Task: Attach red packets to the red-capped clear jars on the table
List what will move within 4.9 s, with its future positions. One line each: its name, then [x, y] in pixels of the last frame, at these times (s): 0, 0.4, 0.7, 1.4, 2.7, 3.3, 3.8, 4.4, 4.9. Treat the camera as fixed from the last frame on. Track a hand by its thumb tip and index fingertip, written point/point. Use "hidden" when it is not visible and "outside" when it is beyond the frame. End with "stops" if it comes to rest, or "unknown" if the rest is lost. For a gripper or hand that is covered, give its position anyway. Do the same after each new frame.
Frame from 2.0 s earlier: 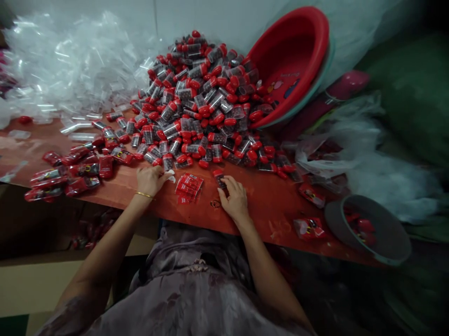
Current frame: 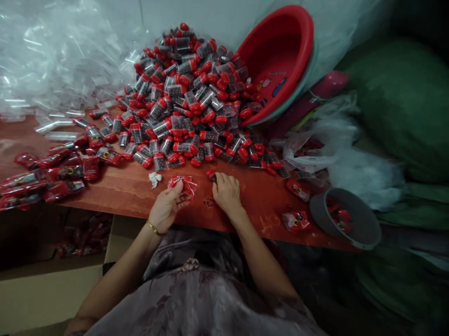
red-capped clear jar: [213, 177] [221, 210] [217, 217] [217, 211] [204, 199] [207, 196] [206, 204] [212, 205] [231, 190]
red packet: [189, 188] [198, 194] [201, 202] [199, 195] [189, 180] [193, 179] [190, 184] [178, 169] [207, 218]
left hand: [184, 182]/[185, 189] [194, 188]/[194, 196] [203, 198]/[202, 200] [209, 204]/[206, 202] [198, 190]/[203, 196] [199, 197]/[199, 213] [208, 192]/[211, 196] [187, 171]/[187, 173] [209, 222]/[196, 228]
right hand: [214, 183]/[214, 174] [220, 212]/[213, 210] [214, 218]/[211, 222] [210, 212]/[206, 211] [204, 206]/[202, 204] [207, 201]/[206, 202] [203, 208]/[198, 206] [215, 210]/[213, 209] [216, 214]/[211, 206]

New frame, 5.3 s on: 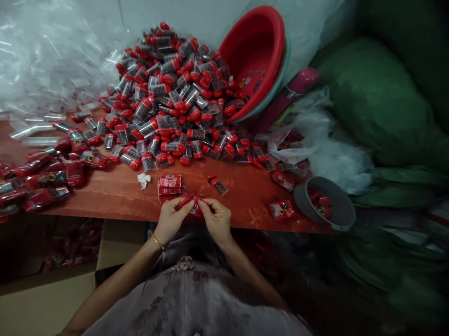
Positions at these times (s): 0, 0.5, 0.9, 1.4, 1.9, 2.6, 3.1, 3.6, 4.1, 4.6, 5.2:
red-capped clear jar: [217, 185] [215, 186] [217, 185] [219, 194] [221, 196] [206, 207] [196, 200] [187, 197] [20, 249] hidden hidden
red packet: [194, 205] [187, 208] [189, 201] [181, 198] [189, 197] [191, 197] [191, 196] [184, 194] [21, 249] hidden hidden
left hand: [197, 203]/[195, 205] [188, 199]/[187, 204] [190, 194]/[189, 197] [182, 191]/[181, 199] [188, 191]/[188, 194] [193, 190]/[190, 193] [190, 190]/[189, 196] [193, 198]/[192, 202] [14, 253]/[40, 234] [171, 188]/[170, 181] [157, 187]/[157, 179]
right hand: [202, 201]/[197, 205] [210, 198]/[207, 177] [211, 185]/[214, 178] [225, 198]/[211, 185] [218, 203]/[221, 192] [202, 213]/[207, 202] [197, 209]/[197, 195] [188, 207]/[189, 198] [190, 159]/[191, 145] [200, 188]/[197, 178] [179, 196]/[176, 186]

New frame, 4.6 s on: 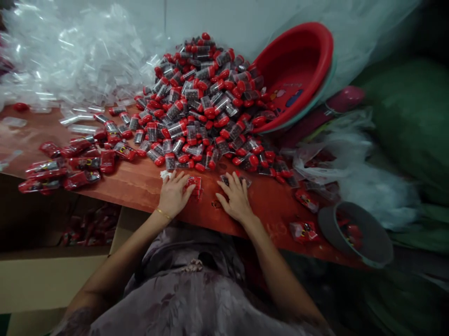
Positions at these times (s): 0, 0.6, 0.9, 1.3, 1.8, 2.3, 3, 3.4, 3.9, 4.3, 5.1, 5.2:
red-capped clear jar: [225, 181] [228, 185] [228, 185] [228, 185] [228, 185] [228, 185] [228, 185] [228, 185] [227, 188] [230, 203] [228, 196] [230, 200]
stack of red packets: [193, 187] [189, 192] [186, 193] [191, 194] [193, 193] [186, 195] [191, 190] [192, 191] [190, 194] stops
red packet: hidden hidden hidden hidden hidden hidden [203, 187] [203, 193] [199, 195] stops
left hand: [192, 188]/[192, 181] [179, 185]/[179, 177] unknown
right hand: [219, 193]/[217, 182] [197, 197]/[195, 187] [194, 201]/[193, 190] [199, 201]/[194, 195] [203, 199]/[201, 190] [196, 197]/[192, 204] [204, 196]/[206, 190] [201, 201]/[201, 203] [228, 198]/[227, 185] [237, 199]/[219, 195] [231, 202]/[228, 196] [237, 205]/[231, 201]

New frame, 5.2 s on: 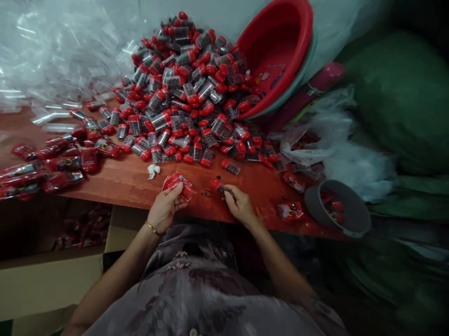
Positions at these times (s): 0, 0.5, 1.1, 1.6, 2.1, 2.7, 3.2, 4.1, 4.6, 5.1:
red-capped clear jar: [220, 189] [212, 208] [204, 202] [199, 201] [196, 201] [193, 195] [186, 195] hidden hidden hidden
red-capped clear jar: [231, 167] [231, 167] [231, 167] [231, 167] [231, 167] [231, 167] [231, 167] [215, 183] [212, 187] [217, 183]
stack of red packets: [177, 187] [175, 184] [175, 186] [174, 185] [173, 183] [169, 185] [167, 184] [181, 186] [180, 185] [179, 177]
left hand: [185, 183]/[186, 190] [191, 185]/[191, 189] [196, 192]/[194, 191] [197, 193]/[197, 199] [199, 191]/[200, 199] [191, 186]/[194, 190] [186, 186]/[195, 188] [185, 190]/[180, 178] [175, 182]/[176, 178] [181, 182]/[180, 177]
right hand: [225, 192]/[220, 189] [220, 207]/[212, 209] [211, 203]/[203, 204] [205, 199]/[200, 199] [199, 198]/[191, 202] [194, 197]/[190, 198] [190, 200]/[188, 202] [213, 189]/[218, 178] [207, 189]/[207, 181] [188, 178]/[187, 187]

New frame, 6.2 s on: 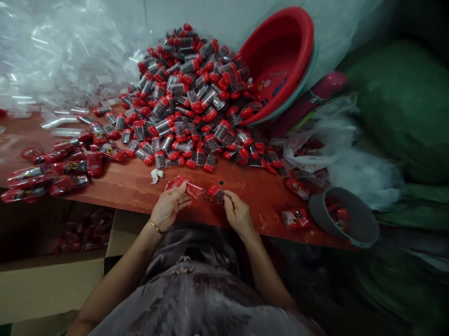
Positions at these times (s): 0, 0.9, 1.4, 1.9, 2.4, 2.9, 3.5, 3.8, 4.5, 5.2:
red-capped clear jar: [216, 194] [205, 204] [198, 204] [197, 200] [179, 194] hidden hidden hidden hidden hidden
red-capped clear jar: hidden hidden hidden hidden hidden [205, 180] [200, 196] [202, 190] stops
stack of red packets: [179, 186] [178, 187] [177, 189] [177, 189] [171, 185] [180, 191] [181, 188] [180, 182] [195, 167] [191, 169]
red packet: [194, 189] [195, 188] [188, 188] [189, 191] [176, 186] hidden hidden hidden hidden hidden
left hand: [188, 183]/[188, 189] [197, 194]/[194, 195] [196, 191]/[194, 203] [200, 192]/[204, 195] [181, 188]/[187, 188] [105, 190]/[118, 185] [178, 189]/[181, 182] [182, 189]/[174, 173] unknown
right hand: [226, 198]/[219, 193] [212, 201]/[205, 201] [207, 200]/[201, 200] unknown

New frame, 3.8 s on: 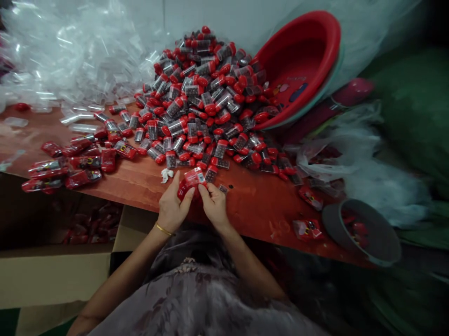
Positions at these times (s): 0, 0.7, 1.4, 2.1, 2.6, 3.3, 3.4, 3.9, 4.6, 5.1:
red-capped clear jar: [221, 191] [221, 191] [221, 191] [219, 196] [219, 198] [219, 212] [216, 212] [228, 200] [229, 192] [224, 191]
stack of red packets: [190, 183] [206, 169] [201, 171] [201, 176] [197, 181] [194, 181] [193, 181] [185, 188] stops
red packet: hidden [210, 164] [214, 162] [210, 173] [205, 186] [204, 190] [203, 191] [212, 200] [213, 196] [203, 195]
right hand: [201, 184]/[198, 193] [214, 171]/[212, 183] [216, 167]/[213, 175] [214, 181]/[212, 192] [223, 200]/[216, 188] [221, 214]/[215, 219] [219, 215]/[213, 220] [220, 202]/[221, 199] [217, 191]/[221, 186] [214, 192]/[214, 190]

